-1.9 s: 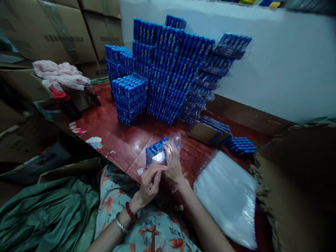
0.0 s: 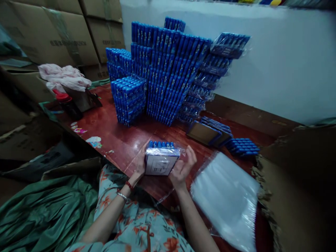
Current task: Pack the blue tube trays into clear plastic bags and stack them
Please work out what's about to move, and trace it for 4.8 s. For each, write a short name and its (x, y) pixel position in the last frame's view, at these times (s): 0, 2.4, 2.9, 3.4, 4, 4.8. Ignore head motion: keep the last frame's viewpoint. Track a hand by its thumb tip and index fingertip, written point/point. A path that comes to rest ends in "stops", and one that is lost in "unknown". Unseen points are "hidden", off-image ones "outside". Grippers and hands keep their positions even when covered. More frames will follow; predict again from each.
bagged tray of blue tubes: (161, 158) (168, 153) (188, 135) (180, 126) stops
block of blue tubes: (128, 87) (128, 87) (128, 87) (128, 87) (129, 89) (143, 135)
blue-edged cardboard tray: (203, 134) (203, 134) (203, 134) (203, 134) (216, 131) (155, 146)
right hand: (177, 159)/(182, 149) (175, 154)/(175, 150) (195, 133)/(195, 135) (184, 123)/(188, 124) (220, 132)/(219, 128) (162, 136)/(161, 134)

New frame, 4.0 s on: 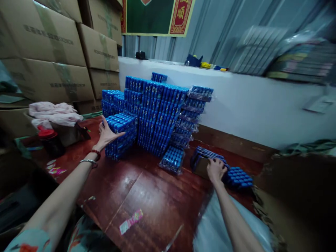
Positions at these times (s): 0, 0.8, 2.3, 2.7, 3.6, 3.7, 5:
block of blue tubes: (121, 125) (131, 176) (139, 194) (139, 190) (138, 203) (139, 203) (133, 214)
blue-edged cardboard tray: (206, 167) (145, 190) (139, 208) (136, 203) (140, 216) (140, 216) (132, 226)
clear plastic bag: (231, 226) (231, 226) (231, 226) (231, 226) (227, 244) (226, 242) (138, 185)
left hand: (125, 134)/(102, 116) (137, 189)/(108, 178) (142, 215)/(123, 193) (141, 208)/(129, 190) (143, 210)/(136, 192) (145, 211)/(137, 192) (118, 161)/(117, 163)
right hand: (210, 164)/(209, 160) (153, 173)/(152, 169) unknown

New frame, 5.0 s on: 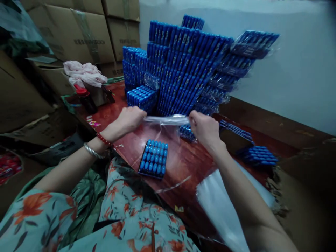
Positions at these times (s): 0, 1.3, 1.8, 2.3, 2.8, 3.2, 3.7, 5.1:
block of blue tubes: (154, 157) (160, 193) (160, 192) (162, 192) (162, 193) (160, 188) (160, 188) (162, 171)
blue-edged cardboard tray: (153, 165) (157, 190) (158, 188) (159, 188) (158, 188) (156, 184) (156, 181) (162, 172)
clear plastic bag: (167, 126) (159, 146) (160, 147) (156, 146) (162, 150) (160, 146) (160, 146) (163, 173)
left hand: (142, 117)/(141, 119) (144, 167)/(143, 170) (145, 171)/(145, 174) (144, 173)/(144, 175) (146, 175)/(145, 177) (144, 166)/(142, 166) (146, 163)/(144, 158) unknown
right hand: (191, 120)/(190, 122) (171, 165)/(171, 164) (173, 168)/(172, 162) (172, 166)/(171, 162) (172, 178)/(170, 166) (175, 167)/(173, 163) (173, 164)/(171, 167) (185, 186)/(182, 192)

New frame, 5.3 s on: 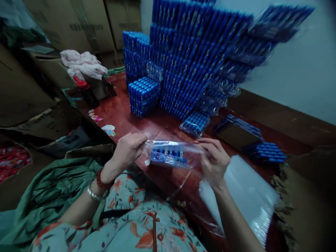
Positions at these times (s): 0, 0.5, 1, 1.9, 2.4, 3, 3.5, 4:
block of blue tubes: (168, 155) (166, 148) (162, 147) (158, 148) (159, 148) (161, 149) (157, 150) (158, 147)
blue-edged cardboard tray: (168, 160) (165, 156) (163, 155) (158, 156) (160, 156) (161, 157) (158, 157) (159, 155)
clear plastic bag: (170, 153) (165, 141) (163, 141) (160, 140) (161, 140) (160, 142) (156, 145) (159, 142)
thin plastic peel strip: hidden hidden hidden hidden hidden hidden (146, 118) (250, 135)
left hand: (144, 143)/(144, 148) (151, 122)/(152, 121) (151, 118)/(155, 118) (146, 119)/(149, 118) (145, 118)/(149, 118) (145, 119)/(149, 119) (144, 123)/(149, 119) (136, 124)/(143, 126)
right hand: (198, 148)/(194, 149) (194, 120)/(196, 125) (181, 143)/(176, 129) (164, 139)/(153, 135) (169, 132)/(176, 133) (144, 180)/(144, 183) (146, 125)/(143, 119) (331, 112)/(332, 100)

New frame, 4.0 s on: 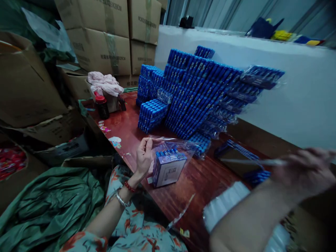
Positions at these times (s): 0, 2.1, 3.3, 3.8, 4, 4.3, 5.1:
block of blue tubes: (169, 163) (167, 161) (195, 168) (201, 144) (204, 137) stops
blue-edged cardboard tray: (170, 172) (165, 167) (192, 175) (198, 151) (201, 142) stops
clear plastic bag: (170, 159) (167, 162) (195, 170) (201, 146) (203, 138) stops
blue-edged cardboard tray: (237, 160) (237, 160) (237, 160) (237, 160) (237, 160) (236, 158) (193, 165)
left hand: (152, 139)/(156, 142) (154, 143)/(164, 149) (143, 171)/(139, 180) unknown
right hand: (314, 149)/(312, 139) (183, 157)/(178, 161) (204, 170)/(203, 172) unknown

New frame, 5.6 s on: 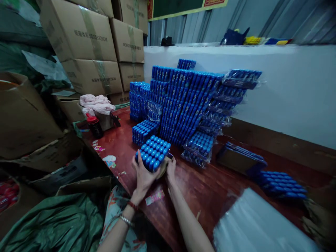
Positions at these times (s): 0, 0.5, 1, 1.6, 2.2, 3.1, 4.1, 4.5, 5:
block of blue tubes: (154, 153) (164, 191) (165, 191) (168, 190) (169, 197) (164, 200) stops
blue-edged cardboard tray: (163, 167) (165, 204) (165, 204) (168, 200) (168, 205) (162, 210) stops
clear plastic bag: (257, 225) (257, 225) (257, 225) (257, 225) (266, 248) (223, 233) (197, 193) (187, 162) (174, 166)
left hand: (159, 167)/(138, 151) (170, 210)/(151, 188) (162, 215)/(153, 188) (159, 188)/(154, 169) (167, 205)/(157, 182) (201, 213)/(186, 204) (173, 178)/(177, 177) (153, 148)/(153, 145) (161, 168)/(159, 171)
right hand: (169, 159)/(172, 155) (180, 185)/(178, 180) (184, 180)/(185, 169) (191, 187)/(185, 183) (240, 226)/(240, 234) (225, 197)/(217, 198) (202, 182)/(201, 185) (210, 162)/(208, 160) (190, 167)/(196, 168)

